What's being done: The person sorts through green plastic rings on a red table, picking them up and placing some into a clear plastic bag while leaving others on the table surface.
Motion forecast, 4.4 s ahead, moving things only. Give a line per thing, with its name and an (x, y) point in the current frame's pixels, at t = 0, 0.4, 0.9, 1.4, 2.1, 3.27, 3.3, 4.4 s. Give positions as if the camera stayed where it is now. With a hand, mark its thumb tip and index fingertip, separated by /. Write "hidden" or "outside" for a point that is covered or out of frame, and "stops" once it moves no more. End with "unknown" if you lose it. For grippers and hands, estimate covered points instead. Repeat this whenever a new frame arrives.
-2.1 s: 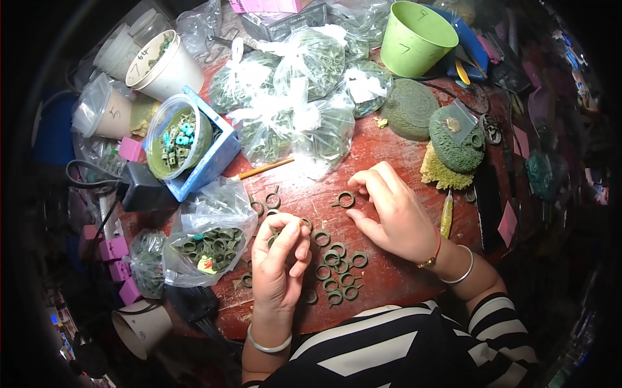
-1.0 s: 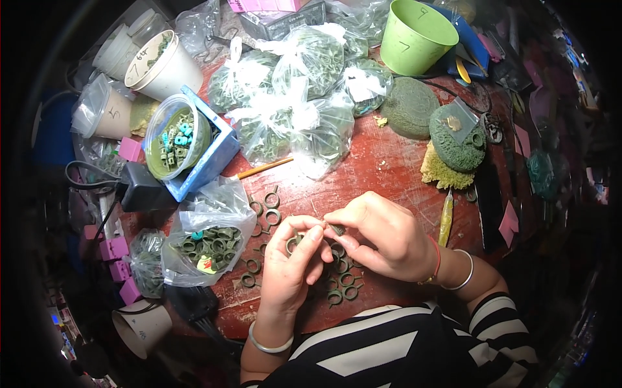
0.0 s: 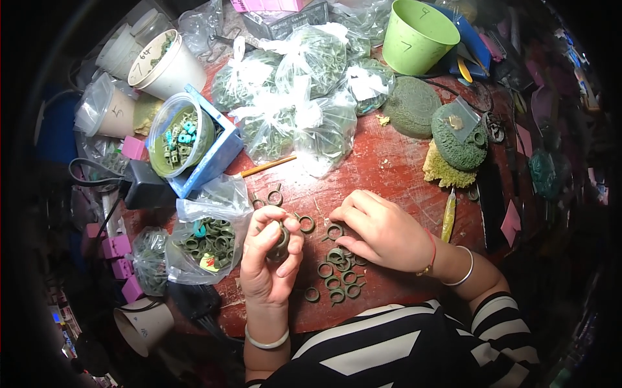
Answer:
bunch of green plastic rings: (279, 242) (294, 245) (311, 248) (294, 240) (315, 248) (301, 242) (301, 242) (296, 242)
green plastic ring: (334, 232) (339, 234) (331, 235) (313, 227) hidden hidden hidden hidden
green plastic ring: (343, 249) (343, 249) hidden hidden (342, 238) (328, 225) (328, 225) (338, 226)
left hand: (266, 226)/(273, 224) (285, 229)/(285, 225) (340, 251)/(329, 223) (320, 239)/(303, 213) (339, 256)/(334, 227) (325, 240)/(318, 211) (326, 240)/(319, 212) (315, 232)/(317, 217)
right hand: (343, 242)/(339, 223) (346, 239)/(348, 224) (346, 245)/(346, 240) (352, 249)/(352, 237) (353, 230)/(345, 220) (349, 224)/(350, 216) (348, 224)/(350, 216) (342, 242)/(345, 217)

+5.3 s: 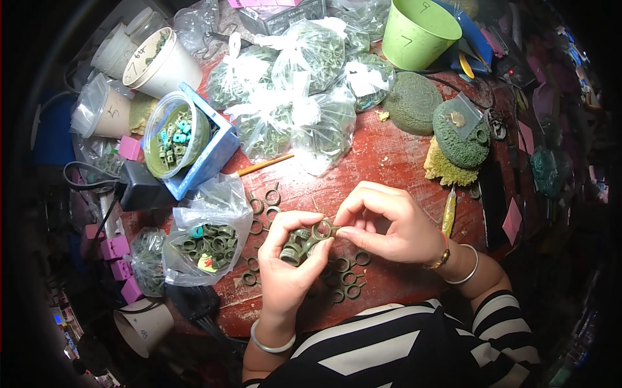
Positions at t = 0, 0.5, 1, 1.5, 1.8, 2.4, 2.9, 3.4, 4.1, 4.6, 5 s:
bunch of green plastic rings: (297, 247) (302, 249) (300, 249) (311, 256) (304, 250) (296, 245) (296, 236) (304, 246) (302, 245) (306, 258) (287, 253)
green plastic ring: (323, 229) (330, 234) (327, 235) (330, 235) (326, 230) (318, 229) (306, 226) hidden hidden hidden hidden
green plastic ring: (363, 258) (363, 258) (363, 258) (363, 258) (363, 258) (362, 257) (349, 230) (348, 238) (341, 237) hidden hidden
green plastic ring: hidden hidden hidden hidden (341, 263) (341, 263) (341, 263) (341, 263) (341, 263) (341, 263) (335, 252)
left hand: (326, 243)/(315, 220) (330, 245)/(322, 223) (318, 232)/(329, 228) (330, 238)/(331, 228) (335, 243)/(328, 219) (328, 241)/(313, 217) (313, 237)/(306, 212) (333, 236)/(329, 232) (324, 235)/(326, 227) (300, 232)/(311, 220) (283, 233)/(283, 227)
right hand: (346, 233)/(343, 222) (345, 243)/(342, 231) (345, 226)/(340, 214) (351, 230)/(348, 221) (353, 226)/(350, 223) (362, 258)/(362, 237) (353, 239)/(353, 222) (352, 247)/(346, 227) (353, 238)/(338, 225) (350, 235)/(346, 211) (351, 260)/(338, 246)

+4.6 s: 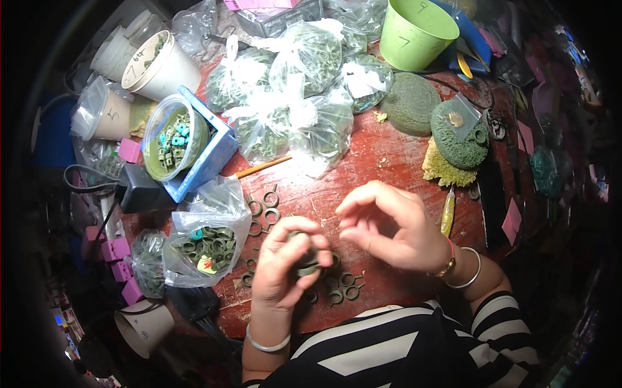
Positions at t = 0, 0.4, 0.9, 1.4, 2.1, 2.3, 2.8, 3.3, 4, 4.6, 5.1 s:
bunch of green plastic rings: (304, 260) (285, 255) (294, 250) (304, 258) (297, 249) (296, 249) (306, 254) (301, 251) (298, 247) (286, 237) (281, 242)
green plastic ring: (333, 261) (332, 253) (343, 234) (341, 237) (295, 236) (297, 236) hidden hidden hidden hidden hidden
green plastic ring: (347, 279) (347, 279) (347, 279) (347, 279) (343, 260) (342, 255) (340, 241) (324, 229) (321, 234) (299, 231) hidden
green plastic ring: (331, 284) (331, 284) (331, 284) (331, 284) (331, 284) (331, 284) (331, 284) (331, 284) (331, 284) (341, 251) (349, 225)
green plastic ring: (335, 297) (335, 297) (335, 297) (335, 297) (335, 297) (335, 297) (335, 297) (335, 297) (335, 297) (338, 262) (357, 241)
left hand: (298, 234)/(309, 222) (281, 235)/(280, 229) (313, 237)/(314, 240) (320, 234)/(328, 238) (270, 217)/(301, 221) (266, 214)/(303, 221) (331, 248)/(331, 240) (306, 233)/(311, 223) (317, 245)/(318, 214) (303, 246)/(290, 213) (299, 241)/(290, 222)
right hand: (347, 236)/(343, 213) (349, 261)/(336, 248) (355, 242)/(344, 217) (350, 249)/(339, 221) (352, 287)/(345, 267) (353, 262)/(351, 248) (344, 245)/(345, 230) (345, 234)/(346, 229) (344, 248)/(348, 237) (344, 257)/(342, 246) (361, 232)/(354, 214)

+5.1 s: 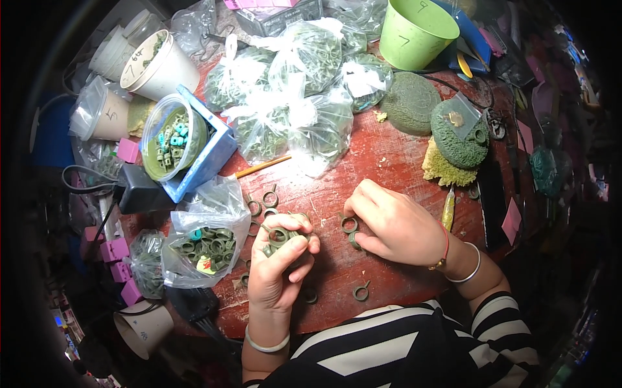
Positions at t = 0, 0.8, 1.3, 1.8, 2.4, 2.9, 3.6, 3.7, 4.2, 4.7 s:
bunch of green plastic rings: (281, 242) (284, 242) (282, 242) (292, 248) (289, 246) (294, 247) (293, 247) (295, 248) (272, 298) (240, 303)
green plastic ring: (349, 225) (334, 199) (335, 202) (327, 231) (324, 236) (325, 231) (320, 234) (322, 235) hidden hidden
green plastic ring: (357, 241) (341, 237) stops
left hand: (299, 241)/(289, 222) (303, 242)/(296, 225) (301, 241)/(295, 224) (322, 248)/(309, 218) (312, 241)/(309, 223) (309, 238)/(316, 215) (310, 237)/(317, 216) (308, 238)/(320, 217) (271, 285)/(287, 262) (242, 288)/(229, 282)
right hand: (361, 232)/(354, 213) (353, 205)/(352, 191) (357, 206)/(357, 196) (358, 228)/(356, 224) (340, 234)/(337, 219) (344, 235)/(348, 240) (342, 244)/(344, 252) (344, 247)/(345, 254) (333, 283)/(333, 266) (275, 295)/(253, 285)

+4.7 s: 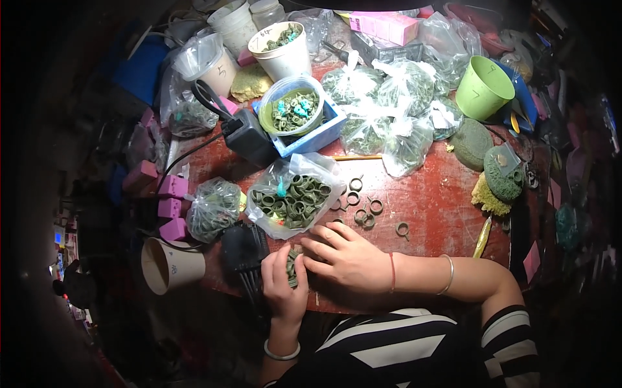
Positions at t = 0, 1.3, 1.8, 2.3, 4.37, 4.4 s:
green plastic ring: (356, 184) (356, 184) (356, 184) (374, 190) (379, 218) (379, 220)
left hand: (297, 257)/(290, 246) (327, 266)/(323, 250) (339, 246)/(337, 227) (374, 201)/(373, 192) (399, 212)/(398, 207) (403, 216)/(403, 207)
right hand: (326, 271)/(310, 256) (346, 233)/(338, 208) (403, 233)/(398, 213) (419, 218)/(422, 199) (422, 228)/(430, 213) (422, 228)/(432, 213)

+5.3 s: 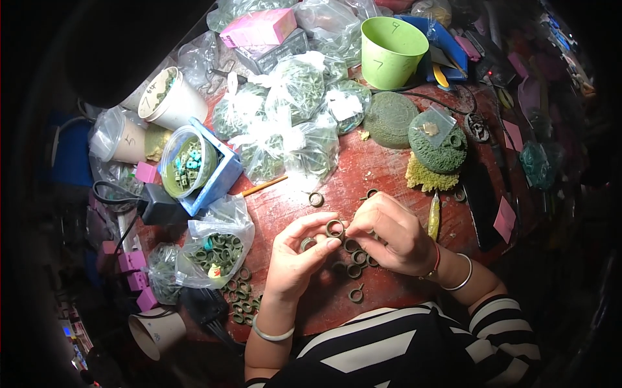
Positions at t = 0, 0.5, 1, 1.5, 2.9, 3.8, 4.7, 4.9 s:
green plastic ring: hidden (369, 214) (372, 214) (336, 228) hidden hidden hidden hidden
green plastic ring: hidden hidden hidden hidden (350, 216) (336, 232) hidden hidden
left hand: (334, 241)/(331, 215) (315, 228)/(311, 215) (323, 228)/(323, 222) (342, 241)/(335, 220) (307, 224)/(308, 222) (338, 246)/(335, 220) (328, 243)/(322, 218) (316, 229)/(322, 229)
right hand: (356, 234)/(357, 229) (368, 220)/(364, 207) (376, 215)/(370, 209) (356, 228)/(353, 218) (356, 228)/(358, 220) (357, 232)/(361, 219) (364, 226)/(360, 214) (361, 223)/(357, 209)

